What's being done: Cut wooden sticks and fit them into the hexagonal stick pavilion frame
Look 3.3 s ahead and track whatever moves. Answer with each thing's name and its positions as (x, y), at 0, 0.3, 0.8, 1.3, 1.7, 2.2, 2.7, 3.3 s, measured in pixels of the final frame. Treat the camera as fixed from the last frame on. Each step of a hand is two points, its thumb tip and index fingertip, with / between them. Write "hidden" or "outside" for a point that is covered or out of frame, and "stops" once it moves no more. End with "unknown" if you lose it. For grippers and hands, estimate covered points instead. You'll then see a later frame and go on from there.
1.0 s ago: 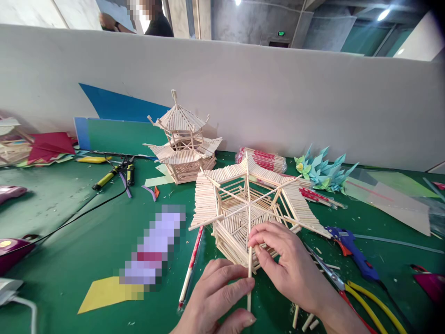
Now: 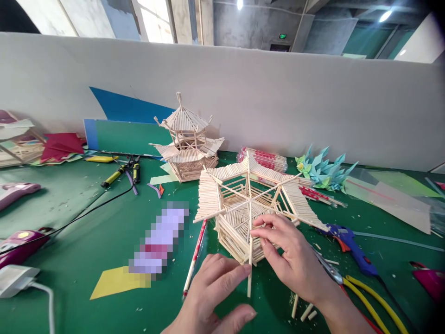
hexagonal stick pavilion frame: (251, 207) (251, 207) (251, 207) (251, 207) (251, 212) (251, 215) (252, 220) (251, 222)
left hand: (250, 311)/(255, 271) (243, 307)/(248, 273) (201, 280)/(205, 283) (212, 224)/(215, 216) (218, 217)/(222, 220) (215, 236)/(220, 235) (226, 263)/(235, 255) (214, 291)/(212, 288)
right hand: (266, 241)/(250, 237) (268, 246)/(248, 238) (296, 269)/(291, 254) (289, 247)/(298, 229) (286, 242)/(292, 224) (290, 237)/(292, 221) (292, 225)/(290, 211) (341, 286)/(342, 269)

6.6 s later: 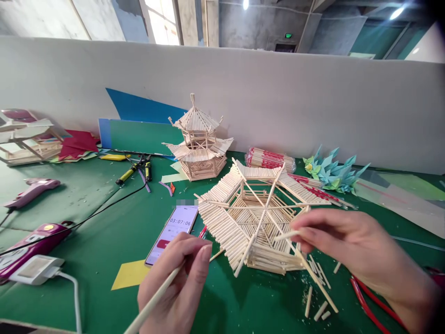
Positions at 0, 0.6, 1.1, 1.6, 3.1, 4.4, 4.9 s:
long wooden stick: (159, 295) (181, 254) (187, 284) (216, 282) (231, 278) (152, 251) (169, 246)
short wooden stick: (286, 236) (222, 234) (236, 206) (232, 214) hidden hidden hidden
left hand: (206, 253)/(208, 256) (217, 244)/(219, 249) (206, 240)/(210, 237) (209, 236)/(214, 233) (210, 236)/(217, 238) (204, 234)/(201, 234) (204, 238)/(203, 235)
right hand: (281, 231)/(277, 232) (228, 229)/(223, 231) (248, 207)/(243, 210) (238, 215)/(232, 219) (232, 222)/(229, 229) (323, 283)/(316, 280) (319, 266)/(309, 265)

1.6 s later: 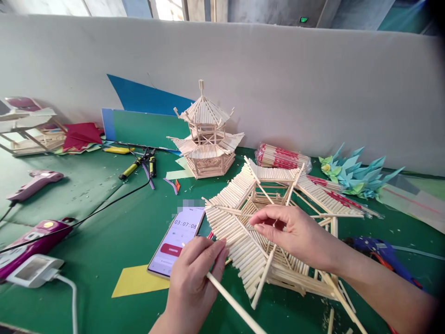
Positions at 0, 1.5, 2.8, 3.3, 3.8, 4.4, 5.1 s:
long wooden stick: (226, 296) (242, 293) (165, 266) (181, 258) (156, 294) (196, 283) (179, 241)
short wooden stick: hidden hidden hidden hidden (313, 255) (230, 244) (240, 216)
left hand: (222, 250)/(227, 246) (223, 251)/(230, 253) (214, 247)/(211, 245) (215, 252)/(214, 246) (211, 260)/(219, 263) (224, 257)/(226, 267) (207, 238)/(210, 237)
right hand: (256, 227)/(249, 231) (248, 235)/(244, 242) (350, 307)/(340, 302) (345, 286)/(332, 283) (338, 255)/(325, 248) (248, 239)/(235, 240) (255, 218)/(248, 219)

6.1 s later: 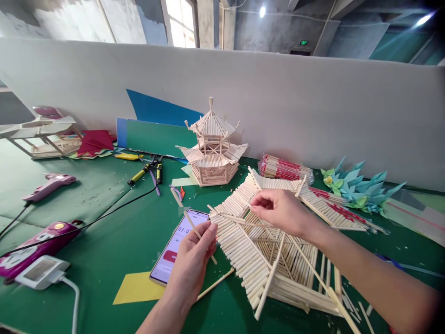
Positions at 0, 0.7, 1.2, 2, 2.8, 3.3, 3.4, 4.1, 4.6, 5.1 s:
long wooden stick: (194, 226) (204, 202) (207, 199) stops
short wooden stick: (246, 211) (240, 204) hidden hidden hidden hidden hidden hidden hidden hidden
left hand: (218, 225)/(220, 226) (223, 200)/(227, 199) (224, 200)/(230, 196) stops
right hand: (255, 209)/(253, 214) (242, 202)/(242, 207) (241, 203)/(240, 209) (242, 203)/(244, 208) (243, 204)/(243, 210) (241, 202)/(242, 208) (241, 202)/(242, 209) (235, 199)/(243, 203) (239, 200)/(240, 206) (238, 199)/(240, 204)

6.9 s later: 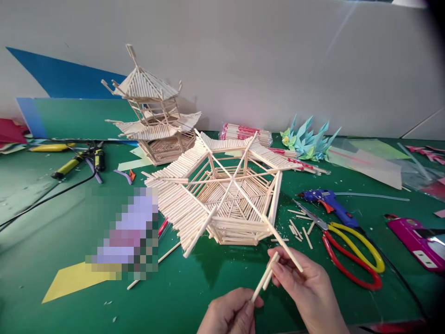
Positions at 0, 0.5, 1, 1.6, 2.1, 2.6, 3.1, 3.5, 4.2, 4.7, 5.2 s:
hexagonal stick pavilion frame: (229, 193) (229, 193) (229, 192) (229, 188) (232, 180) stops
long wooden stick: hidden (254, 289) (223, 278) (191, 266) (195, 258) (200, 257) (201, 256) (214, 282) (234, 284) (234, 288) (235, 283)
short wooden stick: (270, 276) (265, 269) (249, 260) (232, 251) (234, 246) (238, 249) (238, 248) (245, 255) (253, 258) stops
right hand: (274, 262)/(271, 255) (263, 260)/(261, 263) (264, 243)/(269, 226) (259, 236)/(262, 213) (275, 233)/(271, 213) (273, 267)/(266, 229) (335, 245)/(333, 230) (335, 238)/(332, 225) (247, 254)/(241, 271) (248, 251)/(240, 262) (247, 249)/(240, 265)

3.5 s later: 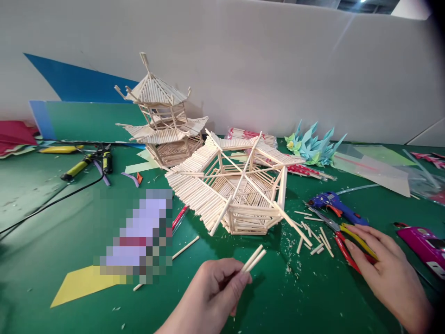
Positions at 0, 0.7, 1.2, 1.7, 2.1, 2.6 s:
long wooden stick: (226, 289) (246, 291) (246, 295) (247, 290) stops
short wooden stick: (256, 262) (264, 264) stops
left hand: (249, 270)/(247, 297) (264, 273)/(264, 303) (258, 276)/(266, 295) (263, 275)/(267, 297) (260, 273)/(265, 291) (259, 272)/(266, 291)
right hand: (345, 245)/(340, 232) (258, 260)/(251, 278) (259, 257)/(250, 268) (258, 255)/(250, 272) (259, 255)/(250, 269) (260, 254)/(251, 268)

